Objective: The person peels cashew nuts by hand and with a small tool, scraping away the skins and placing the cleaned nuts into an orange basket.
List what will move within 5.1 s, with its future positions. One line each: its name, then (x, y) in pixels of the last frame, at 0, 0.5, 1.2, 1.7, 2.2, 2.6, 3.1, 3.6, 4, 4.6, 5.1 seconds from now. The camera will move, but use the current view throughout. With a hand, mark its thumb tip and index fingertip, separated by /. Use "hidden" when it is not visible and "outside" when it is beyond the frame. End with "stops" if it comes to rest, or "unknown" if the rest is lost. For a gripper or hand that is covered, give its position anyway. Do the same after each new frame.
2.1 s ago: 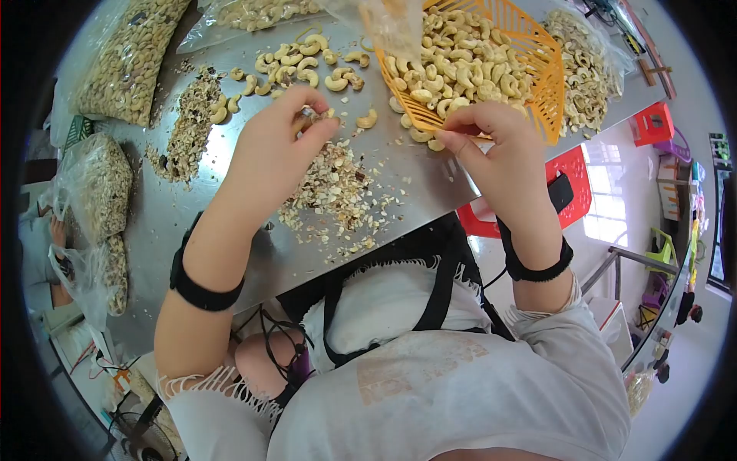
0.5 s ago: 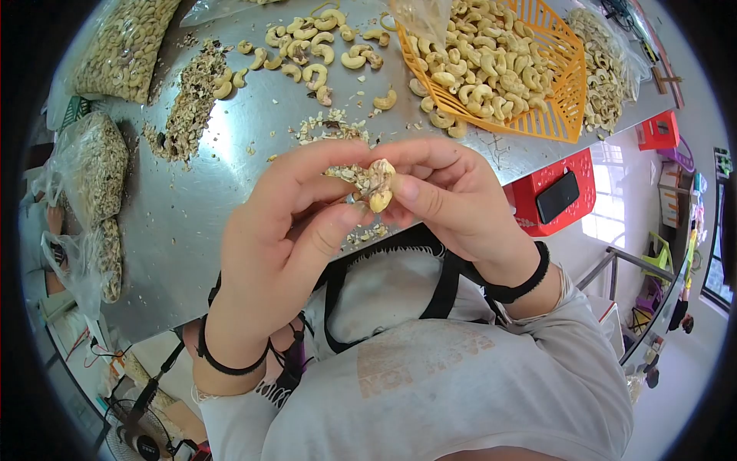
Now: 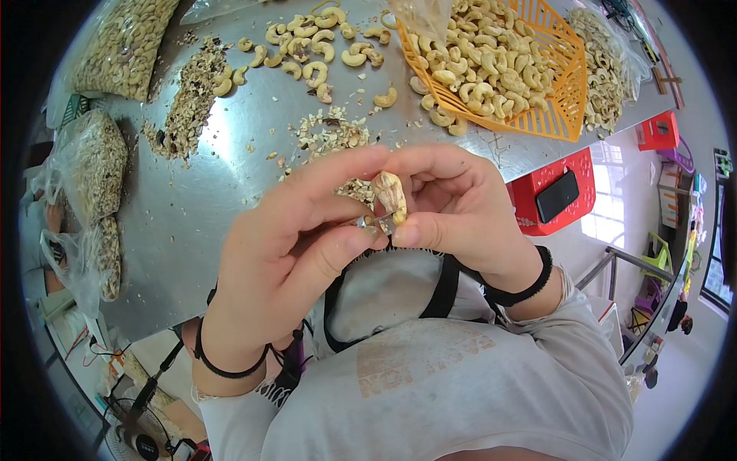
cashew nut: (390, 196) (383, 201) (383, 206) (383, 184) (384, 189) (368, 169) (368, 163) (364, 164) (367, 170) (364, 178) (371, 186)
small metal peeling knife: (367, 224) (359, 212) (363, 211) (355, 203) (356, 201) (349, 189) (341, 175) (341, 180) (342, 184) (345, 179) (343, 207)
left hand: (361, 234)/(365, 158) (349, 224)/(365, 160) (350, 229)/(374, 178) (342, 214)/(352, 153) (350, 218)/(364, 156) (338, 189)/(357, 148) (343, 185)/(357, 135) (332, 182)/(353, 142) (336, 198)/(352, 140) (334, 193)/(351, 147) (337, 225)/(342, 144)
right hand: (390, 236)/(374, 169) (376, 234)/(365, 174) (373, 239)/(364, 185) (374, 214)/(365, 162) (376, 221)/(363, 169) (363, 195)/(352, 151) (363, 184)/(354, 148) (358, 189)/(349, 152) (355, 203)/(351, 153) (354, 209)/(351, 161) (367, 218)/(359, 166)

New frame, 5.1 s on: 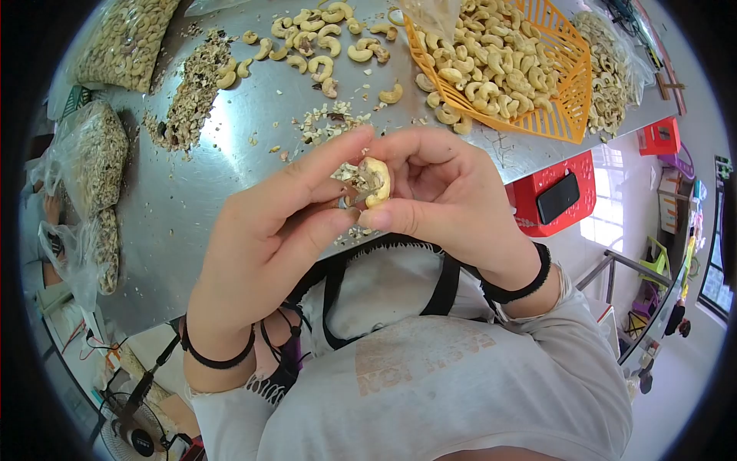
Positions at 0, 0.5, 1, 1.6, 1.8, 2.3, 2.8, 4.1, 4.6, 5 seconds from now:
cashew nut: (378, 181) (380, 204) (376, 186) (384, 193) (381, 189) (378, 174) (373, 174) (376, 180) (381, 183) (382, 195)
small metal peeling knife: (349, 202) (356, 210) (347, 189) (358, 206) (354, 195) (345, 167) (345, 179) hidden (350, 192) (354, 205)
left hand: (342, 220)/(349, 138) (324, 228)/(359, 170) (337, 209)/(363, 155) (358, 224)/(366, 154) (341, 208)/(373, 156) (333, 199)/(344, 148) (342, 198)/(358, 141) (333, 192)/(366, 148) (343, 205)/(352, 139) (343, 222)/(372, 165)
right hand: (373, 214)/(365, 161) (370, 245)/(366, 190) (364, 225)/(361, 170) (370, 233)/(365, 175) (367, 226)/(363, 172) (371, 211)/(359, 160) (368, 208)/(361, 155) (372, 219)/(360, 161) (380, 220)/(367, 158) (374, 230)/(361, 174)

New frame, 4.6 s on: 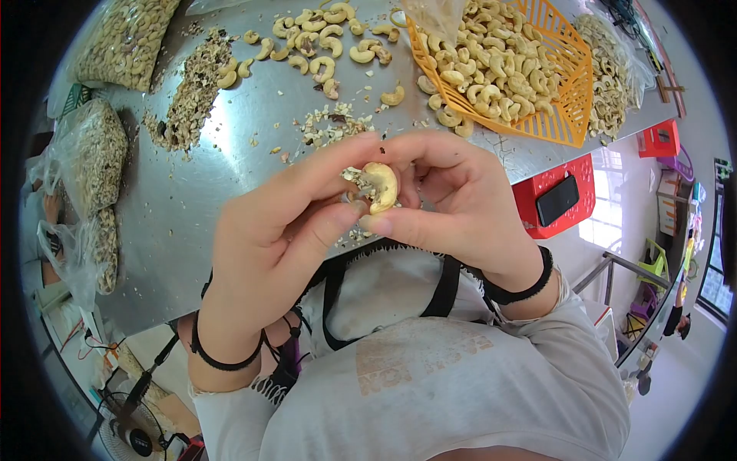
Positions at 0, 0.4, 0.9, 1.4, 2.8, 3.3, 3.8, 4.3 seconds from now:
cashew nut: (383, 187) (385, 198) (383, 162) (373, 158) (380, 175) (385, 184) (374, 170) (379, 166)
small metal peeling knife: (352, 196) (356, 209) (336, 172) (327, 165) (354, 200) (356, 188) (340, 174) (335, 182)
left hand: (346, 208)/(355, 142) (345, 225)/(374, 168) (328, 190)/(343, 138) (333, 166)/(360, 164) (351, 209)/(350, 147) (347, 204)/(371, 150) (336, 193)/(348, 146) (333, 190)/(338, 128)
right hand: (383, 224)/(369, 161) (376, 234)/(364, 177) (378, 203)/(361, 142) (359, 190)/(362, 132) (383, 208)/(373, 146) (378, 217)/(381, 159) (374, 206)/(370, 150) (391, 194)/(376, 135)

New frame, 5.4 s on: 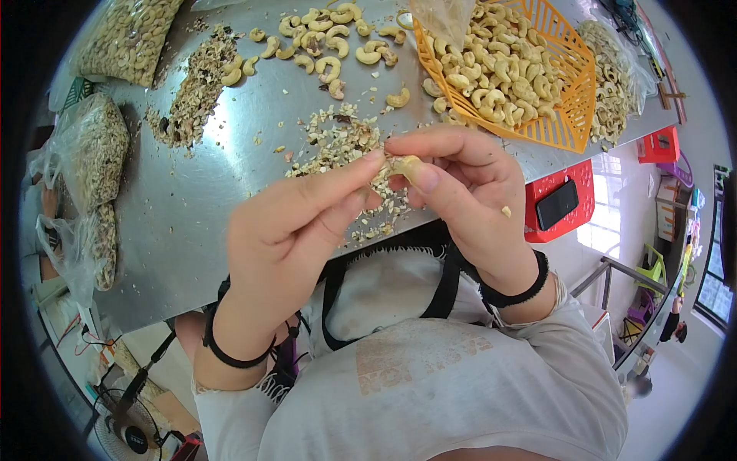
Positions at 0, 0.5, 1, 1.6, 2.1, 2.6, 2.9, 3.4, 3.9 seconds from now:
cashew nut: (404, 167) (403, 168) (397, 178) (393, 164) (400, 166) (416, 178) (411, 184) (416, 182) (405, 164)
small metal peeling knife: (370, 184) (358, 193) (370, 186) (358, 195) (374, 188) (386, 203) (390, 193) (387, 201) hidden
left hand: (348, 203)/(372, 164) (353, 212)/(370, 157) (347, 203)/(374, 164) (359, 218)/(377, 158) (366, 207)/(383, 149) (377, 220)/(395, 168) (369, 211)/(392, 165) (378, 220)/(397, 164) (365, 209)/(388, 159)
right hand: (413, 177)/(395, 144) (427, 168)/(409, 146) (422, 170)/(400, 152) (422, 160)/(385, 144) (418, 152)/(399, 129) (425, 155)/(406, 146) (415, 162)/(401, 149) (425, 151)/(398, 143) (385, 208)/(386, 127)

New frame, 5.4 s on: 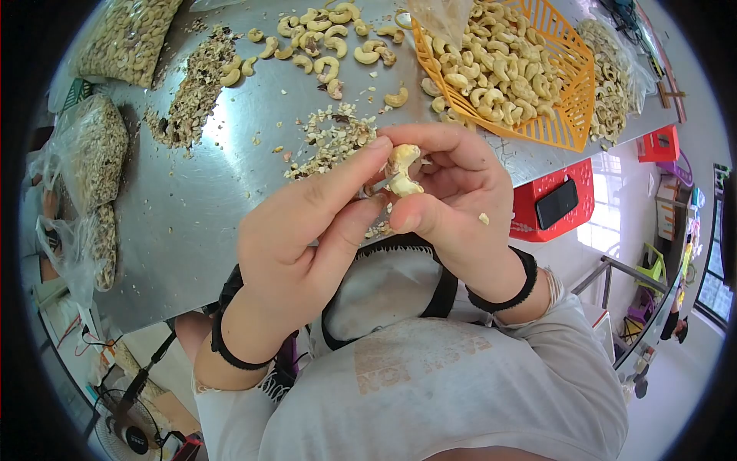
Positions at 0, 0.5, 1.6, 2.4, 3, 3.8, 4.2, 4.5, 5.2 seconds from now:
cashew nut: (402, 169) (397, 170) (393, 167) (397, 172) (395, 172) (394, 173) (403, 177) (406, 180) (405, 186)
small metal peeling knife: (372, 189) (379, 185) hidden (375, 184) (362, 181) (363, 184) (371, 189) (378, 200) (386, 205)
left hand: (366, 204)/(380, 148) (364, 205)/(383, 154) (361, 195)/(385, 150) (362, 200)/(384, 153) (355, 204)/(367, 154) (356, 202)/(373, 154) (366, 211)/(383, 151) (378, 217)/(393, 157) (378, 220)/(398, 156)
right hand: (381, 219)/(390, 132) (376, 219)/(385, 135) (383, 205)/(384, 133) (377, 215)/(382, 136) (407, 195)/(379, 137) (403, 196)/(384, 144) (441, 138)/(382, 162) (432, 132)/(379, 171) (422, 114)/(385, 174)

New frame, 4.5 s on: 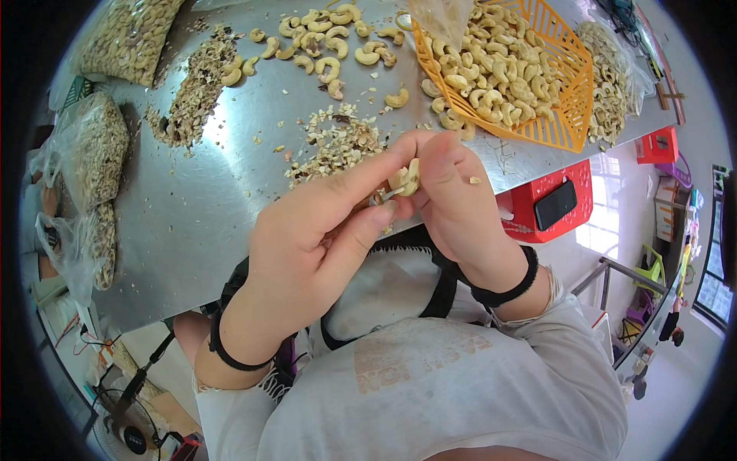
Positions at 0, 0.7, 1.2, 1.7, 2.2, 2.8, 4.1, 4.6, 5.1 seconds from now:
cashew nut: (407, 179) (405, 185) (383, 173) (394, 167) (396, 169) (397, 173) (400, 190) (405, 188) (384, 186)
small metal peeling knife: (379, 198) (386, 203) (359, 178) (372, 193) (375, 190) (378, 185) (370, 188) (388, 192) (339, 186)
left hand: (378, 215)/(393, 156) (379, 218)/(398, 155) (353, 196)/(365, 146) (366, 205)/(383, 138) (359, 198)/(390, 154) (360, 196)/(381, 147) (360, 214)/(377, 163) (363, 208)/(392, 155) (360, 200)/(370, 159)
right hand: (432, 131)/(380, 170) (422, 114)/(385, 173) (399, 151)/(369, 173) (414, 133)/(389, 166) (411, 136)/(391, 171) (407, 136)/(387, 171) (419, 157)/(394, 184) (423, 153)/(394, 176) (401, 165)/(383, 175)

